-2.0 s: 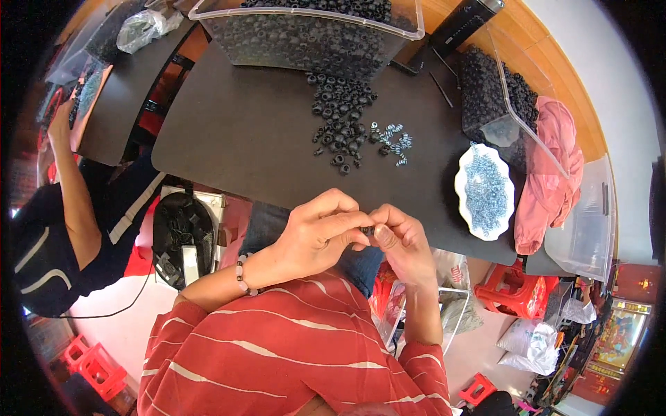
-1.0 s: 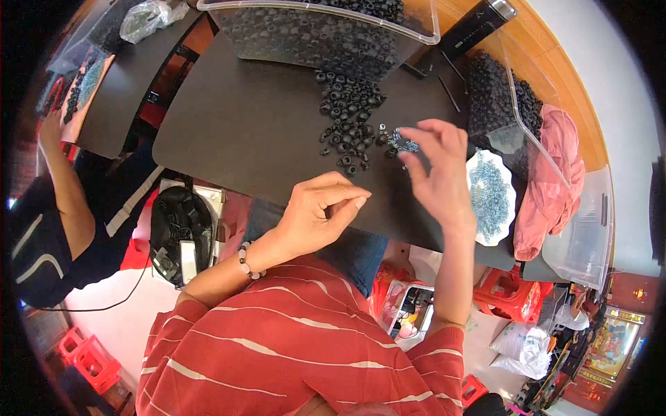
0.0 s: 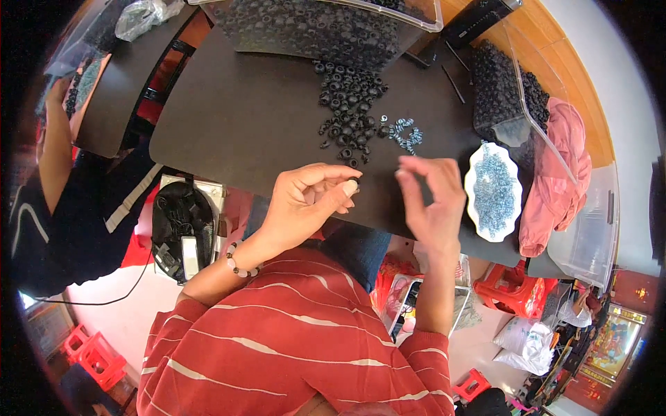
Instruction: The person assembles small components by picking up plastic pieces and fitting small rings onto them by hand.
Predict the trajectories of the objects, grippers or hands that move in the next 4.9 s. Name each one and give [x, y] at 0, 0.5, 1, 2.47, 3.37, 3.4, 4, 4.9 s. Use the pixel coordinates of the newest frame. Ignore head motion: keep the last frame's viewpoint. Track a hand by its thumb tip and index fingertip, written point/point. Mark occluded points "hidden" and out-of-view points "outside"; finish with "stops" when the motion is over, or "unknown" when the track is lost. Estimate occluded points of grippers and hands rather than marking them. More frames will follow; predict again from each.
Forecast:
black plastic round shell: [355, 187] [363, 193] hidden [373, 179] [364, 205] [364, 203] [349, 186] [335, 191]
small bluish metal spring: hidden [408, 160] [415, 158] [407, 158] [370, 201] [370, 201] [352, 185] [338, 191]
left hand: [350, 191]/[357, 178] [360, 196]/[367, 182] [396, 166]/[396, 158] [364, 178]/[376, 167] [360, 207]/[369, 198] [359, 207]/[368, 197] [335, 185]/[352, 176] [332, 198]/[340, 185]
right hand: [406, 176]/[408, 162] [420, 166]/[420, 159] [423, 160]/[422, 156] [415, 158]/[414, 159] [376, 197]/[380, 196] [377, 195]/[380, 194] [380, 188]/[378, 174] [373, 168]/[378, 155]

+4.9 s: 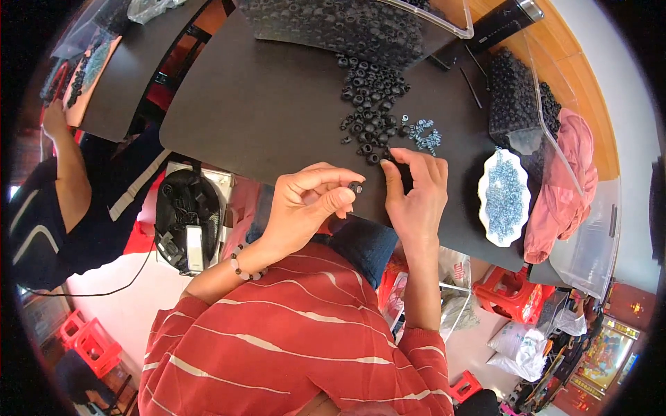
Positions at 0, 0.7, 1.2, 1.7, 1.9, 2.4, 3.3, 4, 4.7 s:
black plastic round shell: [356, 188] [377, 205] [383, 218] [384, 228] [383, 232] [387, 249] [386, 278] [394, 239] [386, 218]
small bluish metal spring: [358, 188] [379, 205] hidden hidden hidden hidden hidden hidden hidden
small black plastic plug: [386, 156] [396, 215] [393, 220] [390, 230] [389, 234] [391, 250] [390, 278] [399, 239] hidden
left hand: [352, 195]/[360, 182] [373, 211]/[383, 196] [378, 225]/[386, 209] [374, 229]/[388, 218] [370, 232]/[389, 223] [362, 243]/[392, 237] [368, 280]/[390, 268] [376, 232]/[406, 225] [381, 231]/[389, 209]
right hand: [391, 166]/[397, 154] [399, 220]/[401, 209] [396, 228]/[399, 215] [388, 243]/[396, 231] [385, 245]/[396, 233] [388, 257]/[400, 248] [393, 287]/[384, 271] [407, 243]/[388, 234] [398, 216]/[387, 212]

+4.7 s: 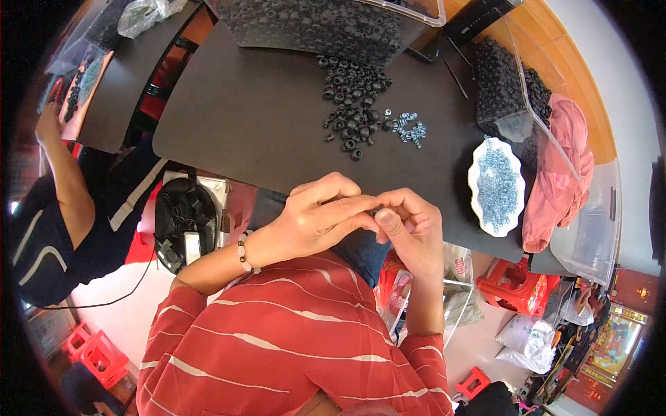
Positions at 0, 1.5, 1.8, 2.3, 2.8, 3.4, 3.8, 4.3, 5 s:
black plastic round shell: [356, 155] [357, 164] [356, 186] [348, 179] [354, 178] [363, 177] [369, 186] [356, 187] [338, 188]
small bluish metal spring: hidden hidden hidden [418, 146] [417, 148] [418, 147] [387, 193] [367, 191] [340, 188]
left hand: [368, 225]/[374, 202] [342, 182]/[347, 164] [351, 191]/[359, 176] [351, 192]/[360, 172] [364, 188]/[373, 178] [352, 176]/[370, 170] [362, 185]/[378, 178] [355, 198]/[369, 182] [342, 199]/[350, 175]
right hand: [383, 209]/[374, 206] [367, 176]/[374, 162] [371, 194]/[370, 175] [429, 161]/[434, 154] [424, 154]/[427, 152] [426, 155]/[427, 154] [398, 194]/[394, 197] [363, 195]/[370, 194] [377, 148]/[381, 141]

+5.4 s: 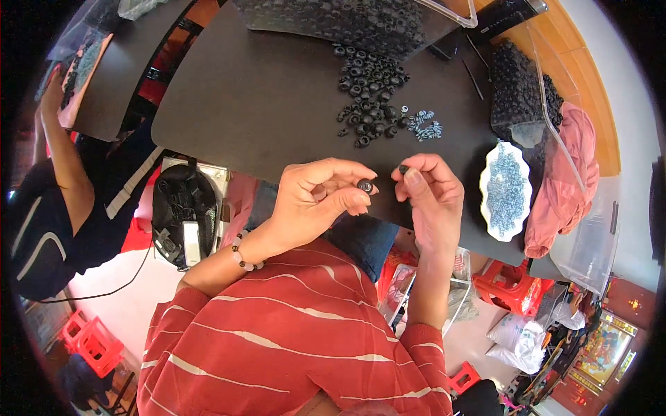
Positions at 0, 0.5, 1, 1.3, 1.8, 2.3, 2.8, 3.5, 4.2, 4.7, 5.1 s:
black plastic round shell: [364, 186] [381, 205] [381, 218] [384, 232] [381, 238] [390, 215] [406, 179] hidden hidden hidden hidden
small black plastic plug: [403, 170] [392, 208] [388, 220] [390, 233] [392, 225] [395, 216] [410, 182] hidden hidden hidden hidden
black plastic round shell: [390, 132] [390, 132] [390, 132] [390, 132] [390, 132] [390, 132] [390, 132] [396, 133] hidden hidden [377, 184]
left hand: [361, 195]/[369, 168] [374, 213]/[383, 194] [371, 223]/[386, 207] [367, 232]/[392, 217] [373, 242]/[390, 225] [379, 222]/[394, 202] [380, 199]/[391, 176] [359, 173]/[359, 172] [380, 183]/[381, 169] [367, 174]/[381, 165] [371, 177]/[379, 166]
right hand: [408, 171]/[404, 164] [402, 207]/[398, 201] [391, 226]/[397, 212] [394, 238]/[382, 219] [391, 241]/[375, 228] [410, 214]/[380, 208] [420, 183]/[410, 176] [402, 142]/[403, 121] [382, 186]/[388, 173] [417, 166]/[424, 153] [416, 141]/[421, 138]

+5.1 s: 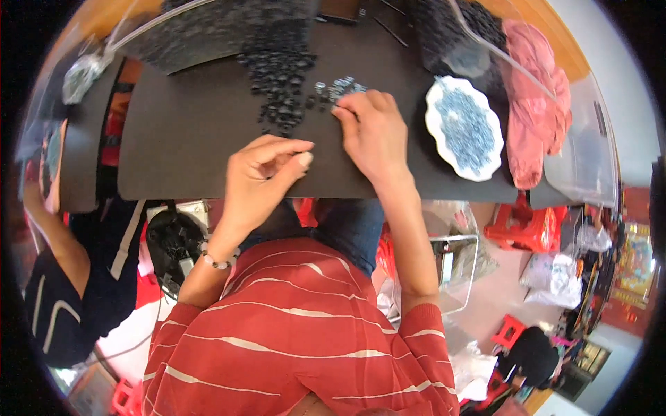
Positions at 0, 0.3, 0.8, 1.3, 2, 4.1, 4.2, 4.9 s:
black plastic round shell: [306, 165] [295, 167] [289, 162] [287, 163] [284, 149] [323, 183] [315, 180] [315, 179]
small bluish metal spring: [334, 108] hidden hidden hidden hidden [326, 183] [318, 180] [318, 180]
small black plastic plug: [320, 107] [320, 107] [320, 107] [320, 107] [320, 107] [320, 107] [320, 107] [332, 119]
left hand: [305, 161]/[309, 148] [298, 158]/[303, 147] [294, 153]/[297, 143] [294, 153]/[295, 143] [289, 154]/[291, 140] [323, 195]/[328, 175] [315, 190]/[318, 172] [314, 189]/[319, 170]
right hand: [344, 111]/[348, 106] [332, 110]/[340, 105] [327, 113]/[339, 107] [328, 122]/[333, 106] [324, 116]/[330, 106] [343, 166]/[348, 164] [345, 137]/[351, 127] [341, 118]/[337, 116]

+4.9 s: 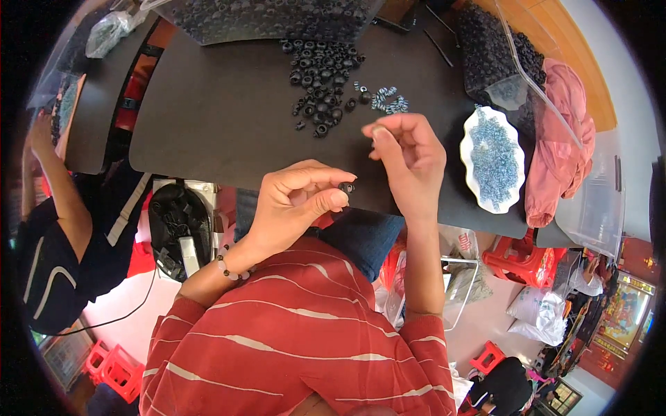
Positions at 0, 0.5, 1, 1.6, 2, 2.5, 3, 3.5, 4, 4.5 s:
black plastic round shell: [347, 188] [377, 199] [391, 219] [392, 221] [398, 232] [398, 233] [400, 236] [398, 226] [396, 217] [391, 211]
small bluish metal spring: [349, 188] [379, 200] hidden hidden hidden hidden hidden hidden hidden hidden
small black plastic plug: [374, 128] [395, 202] [401, 220] [400, 222] [404, 234] [404, 235] [406, 237] [406, 227] [406, 217] [408, 209]
left hand: [343, 198]/[351, 178] [371, 210]/[383, 189] [382, 227]/[397, 210] [381, 225]/[395, 211] [383, 233]/[403, 226] [379, 228]/[401, 226] [379, 228]/[405, 226] [368, 233]/[401, 231] [383, 222]/[399, 210] [386, 222]/[397, 204]
right hand: [382, 129]/[378, 125] [404, 203]/[398, 190] [414, 216]/[404, 219] [409, 221]/[403, 219] [410, 232]/[407, 230] [410, 229]/[405, 232] [415, 235]/[408, 236] [402, 233]/[403, 239] [419, 214]/[412, 214] [413, 218]/[411, 205]

